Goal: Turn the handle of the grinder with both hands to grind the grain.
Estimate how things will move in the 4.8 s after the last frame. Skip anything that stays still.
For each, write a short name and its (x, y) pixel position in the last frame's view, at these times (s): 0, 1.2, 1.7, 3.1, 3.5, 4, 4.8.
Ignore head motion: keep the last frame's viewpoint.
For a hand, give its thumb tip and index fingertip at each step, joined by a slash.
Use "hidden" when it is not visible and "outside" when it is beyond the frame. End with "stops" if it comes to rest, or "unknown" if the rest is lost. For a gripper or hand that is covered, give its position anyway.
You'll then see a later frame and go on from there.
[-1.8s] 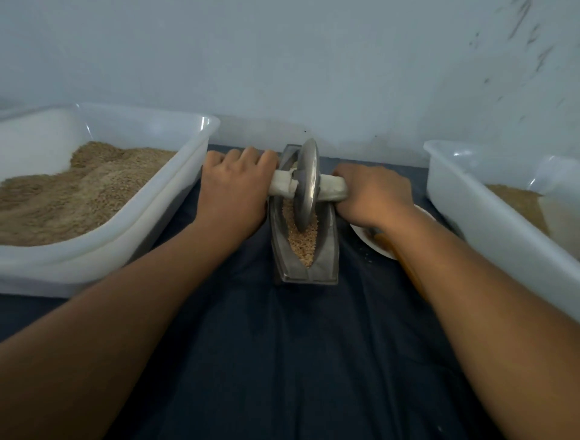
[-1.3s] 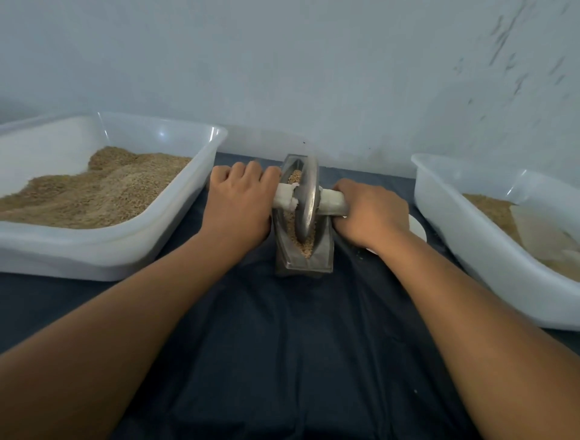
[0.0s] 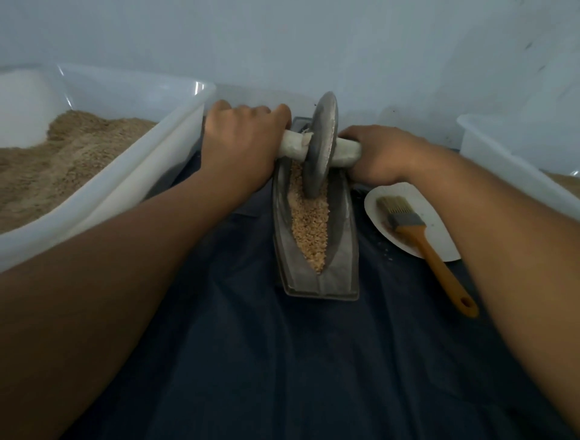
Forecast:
metal grinding wheel with white-wrapped handles: (321, 147) (322, 179) (319, 157) (324, 183) (320, 171) (322, 152) (321, 167)
left hand: (269, 136)/(272, 122) (257, 180)/(267, 155) (266, 153)/(269, 137) (245, 176)/(263, 159) (261, 173)/(267, 150) (269, 128)/(271, 127) (261, 157)/(268, 144)
right hand: (344, 175)/(331, 143) (358, 196)/(366, 180) (350, 174)/(354, 162) (356, 205)/(362, 180) (353, 186)/(359, 172) (348, 172)/(345, 160) (350, 181)/(352, 169)

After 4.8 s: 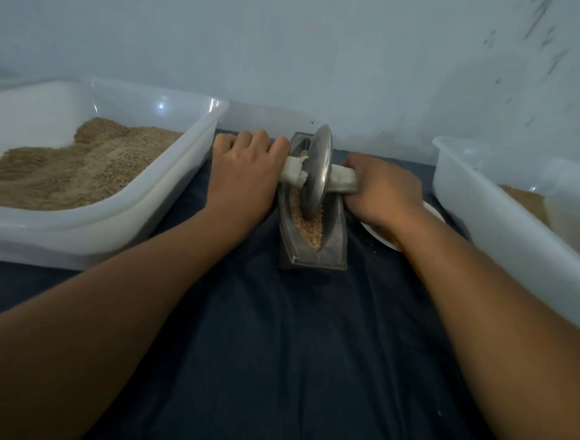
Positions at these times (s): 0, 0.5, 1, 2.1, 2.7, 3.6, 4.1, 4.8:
metal grinding wheel with white-wrapped handles: (317, 174) (319, 186) (317, 178) (316, 174) (319, 177) (320, 179) (320, 182) (315, 171)
left hand: (268, 164)/(274, 153) (255, 174)/(267, 165) (269, 169)/(272, 157) (268, 161)/(273, 151) (268, 158)/(281, 151) (265, 161)/(281, 150) (260, 177)/(281, 156) (273, 167)/(278, 150)
right hand: (341, 187)/(343, 177) (348, 205)/(358, 188) (345, 194)/(353, 184) (342, 188)/(349, 180) (369, 185)/(358, 173) (360, 184)/(352, 177) (365, 194)/(355, 184) (341, 182)/(340, 165)

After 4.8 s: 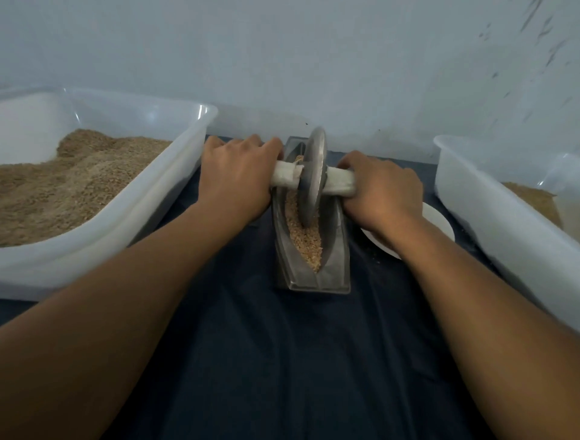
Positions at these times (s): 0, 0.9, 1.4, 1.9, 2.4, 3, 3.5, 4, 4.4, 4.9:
metal grinding wheel with white-wrapped handles: (313, 177) (314, 166) (315, 183) (318, 198) (306, 183) (310, 164) (310, 182) (313, 199) (307, 196) (309, 182)
left hand: (267, 174)/(272, 156) (270, 160)/(271, 144) (264, 184)/(273, 149) (260, 206)/(281, 135) (265, 188)/(267, 157) (270, 149)/(274, 143) (260, 180)/(267, 166) (249, 221)/(260, 192) (258, 218)/(260, 186) (267, 181)/(261, 169)
right hand: (340, 187)/(339, 169) (341, 184)/(341, 175) (340, 200)/(350, 186) (348, 224)/(358, 194) (344, 196)/(346, 180) (338, 181)/(337, 174) (346, 195)/(347, 186) (346, 219)/(354, 192) (346, 216)/(351, 190) (349, 195)/(347, 184)

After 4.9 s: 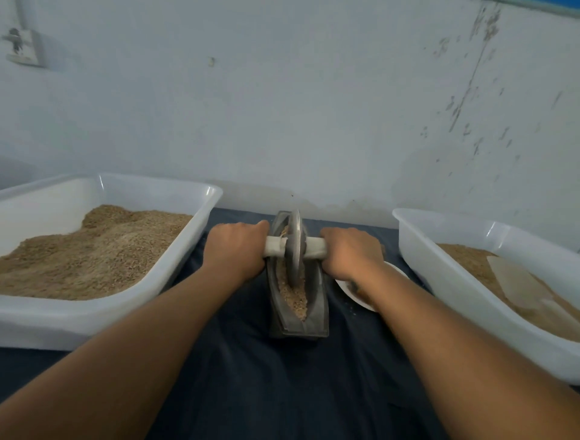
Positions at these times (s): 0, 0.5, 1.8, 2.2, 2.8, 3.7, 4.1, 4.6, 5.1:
left hand: (262, 248)/(258, 238) (260, 238)/(258, 230) (250, 255)/(255, 247) (251, 240)/(257, 237) (252, 236)/(258, 235) (246, 260)/(250, 253) (248, 247)/(254, 243) (252, 229)/(256, 234) (257, 229)/(259, 230)
right hand: (328, 258)/(326, 249) (323, 251)/(321, 240) (330, 258)/(333, 255) (325, 257)/(326, 252) (326, 254)/(326, 250) (333, 262)/(336, 257) (329, 259)/(333, 257) (324, 260)/(327, 254) (322, 253)/(323, 248)

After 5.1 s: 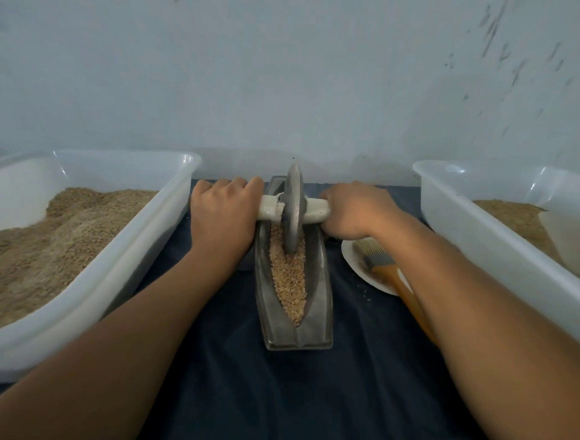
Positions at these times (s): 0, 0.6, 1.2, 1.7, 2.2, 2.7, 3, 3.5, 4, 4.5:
metal grinding wheel with white-wrapped handles: (293, 209) (294, 233) (294, 238) (289, 213) (296, 203) (294, 220) (295, 234) (300, 238) (297, 212) (296, 205)
left hand: (244, 203)/(245, 205) (242, 251)/(243, 233) (244, 260)/(244, 239) (243, 216)/(246, 208) (246, 195)/(253, 191) (244, 220)/(248, 207) (241, 240)/(245, 216) (247, 247)/(250, 219) (246, 210)/(248, 196) (248, 203)/(250, 189)
right hand: (326, 226)/(328, 220) (336, 269)/(335, 245) (347, 267)/(336, 246) (328, 225)/(319, 202) (324, 214)/(317, 198) (326, 231)/(323, 221) (333, 250)/(327, 227) (334, 254)/(328, 233) (326, 226)/(322, 204) (322, 226)/(315, 208)

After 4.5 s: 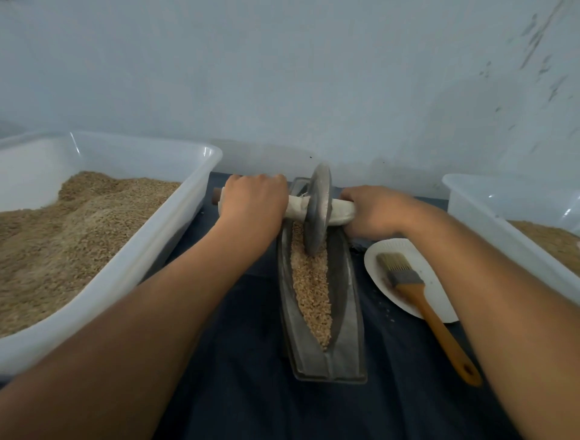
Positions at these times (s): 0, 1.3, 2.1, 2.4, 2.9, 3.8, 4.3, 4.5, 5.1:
metal grinding wheel with white-wrapped handles: (318, 210) (318, 244) (318, 210) (318, 212) (318, 235) (319, 240) (317, 215) (314, 211) (319, 231)
left hand: (268, 204)/(271, 189) (256, 263)/(267, 231) (265, 205)/(273, 189) (269, 205)/(275, 190) (266, 234)/(272, 216) (268, 242)/(266, 223) (265, 211)/(267, 202) (265, 208)/(267, 202) (264, 231)/(266, 215)
right hand: (344, 235)/(337, 215) (357, 253)/(363, 240) (344, 229)/(338, 202) (346, 232)/(345, 219) (352, 247)/(354, 237) (354, 251)/(358, 234) (348, 234)/(342, 213) (347, 237)/(337, 219) (349, 245)/(351, 231)

